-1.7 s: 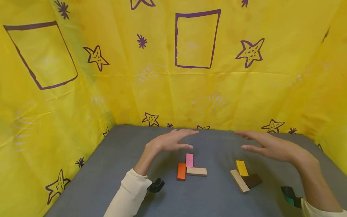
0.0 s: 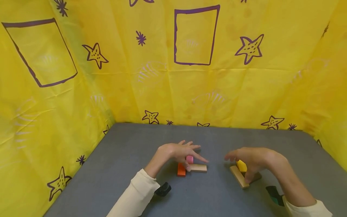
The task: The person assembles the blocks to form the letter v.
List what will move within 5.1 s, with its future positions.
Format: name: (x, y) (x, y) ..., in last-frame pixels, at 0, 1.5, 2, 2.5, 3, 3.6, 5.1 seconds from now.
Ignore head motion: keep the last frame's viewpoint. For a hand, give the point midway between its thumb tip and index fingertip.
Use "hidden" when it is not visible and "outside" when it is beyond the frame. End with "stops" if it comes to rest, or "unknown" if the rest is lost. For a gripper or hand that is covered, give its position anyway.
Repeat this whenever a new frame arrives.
plain wooden block: (197, 168) (196, 167) (197, 167) (202, 169) (202, 170) (201, 173) (206, 171)
plain wooden block: (239, 177) (238, 176) (236, 174) (231, 171) (231, 172) (231, 173) (224, 172)
left hand: (198, 167) (194, 166) (198, 171) (202, 173) (205, 174) (205, 179) (204, 186)
right hand: (235, 174) (237, 179) (235, 177) (228, 176) (230, 176) (231, 176) (234, 189)

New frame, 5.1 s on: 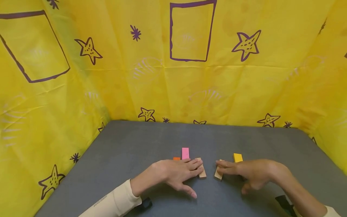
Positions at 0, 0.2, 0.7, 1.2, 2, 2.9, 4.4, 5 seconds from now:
right hand: (229, 186) (229, 186) (226, 189) (223, 189) (224, 188) (226, 189) (225, 186) (225, 173)

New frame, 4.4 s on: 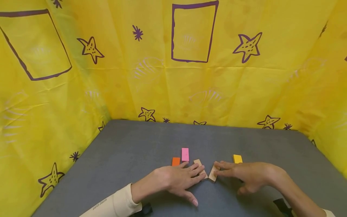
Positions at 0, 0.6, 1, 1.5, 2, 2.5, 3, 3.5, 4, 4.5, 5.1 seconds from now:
right hand: (224, 187) (224, 174) (230, 165) (233, 164) (232, 165) (231, 166) (232, 167) (233, 167) (233, 168) (233, 168) (230, 162)

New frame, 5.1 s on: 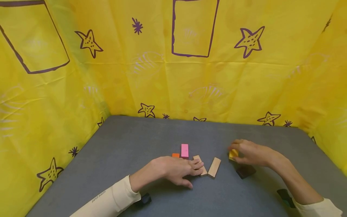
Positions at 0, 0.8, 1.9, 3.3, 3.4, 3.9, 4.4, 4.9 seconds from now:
yellow block: (234, 154) (223, 148) (220, 152) stops
right hand: (229, 158) (219, 150) (215, 156) (217, 157) stops

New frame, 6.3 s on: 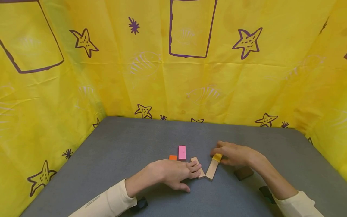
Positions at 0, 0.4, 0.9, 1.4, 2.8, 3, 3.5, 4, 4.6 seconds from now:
right hand: (214, 161) (214, 162) (214, 162) (214, 161) (214, 162) (214, 163) (214, 162) (215, 160) (223, 158)

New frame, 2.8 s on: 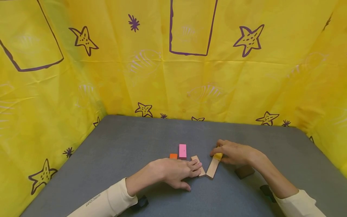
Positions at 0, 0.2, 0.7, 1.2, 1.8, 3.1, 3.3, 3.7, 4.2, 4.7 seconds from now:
dark brown block: (245, 171) (245, 171) (245, 171) (245, 171) (245, 171) (248, 173) (249, 173) (249, 172) (238, 162) (237, 152)
right hand: (214, 161) (214, 161) (215, 160) (215, 159) (224, 157) (237, 171) (237, 171) (237, 171) (238, 165) (234, 157)

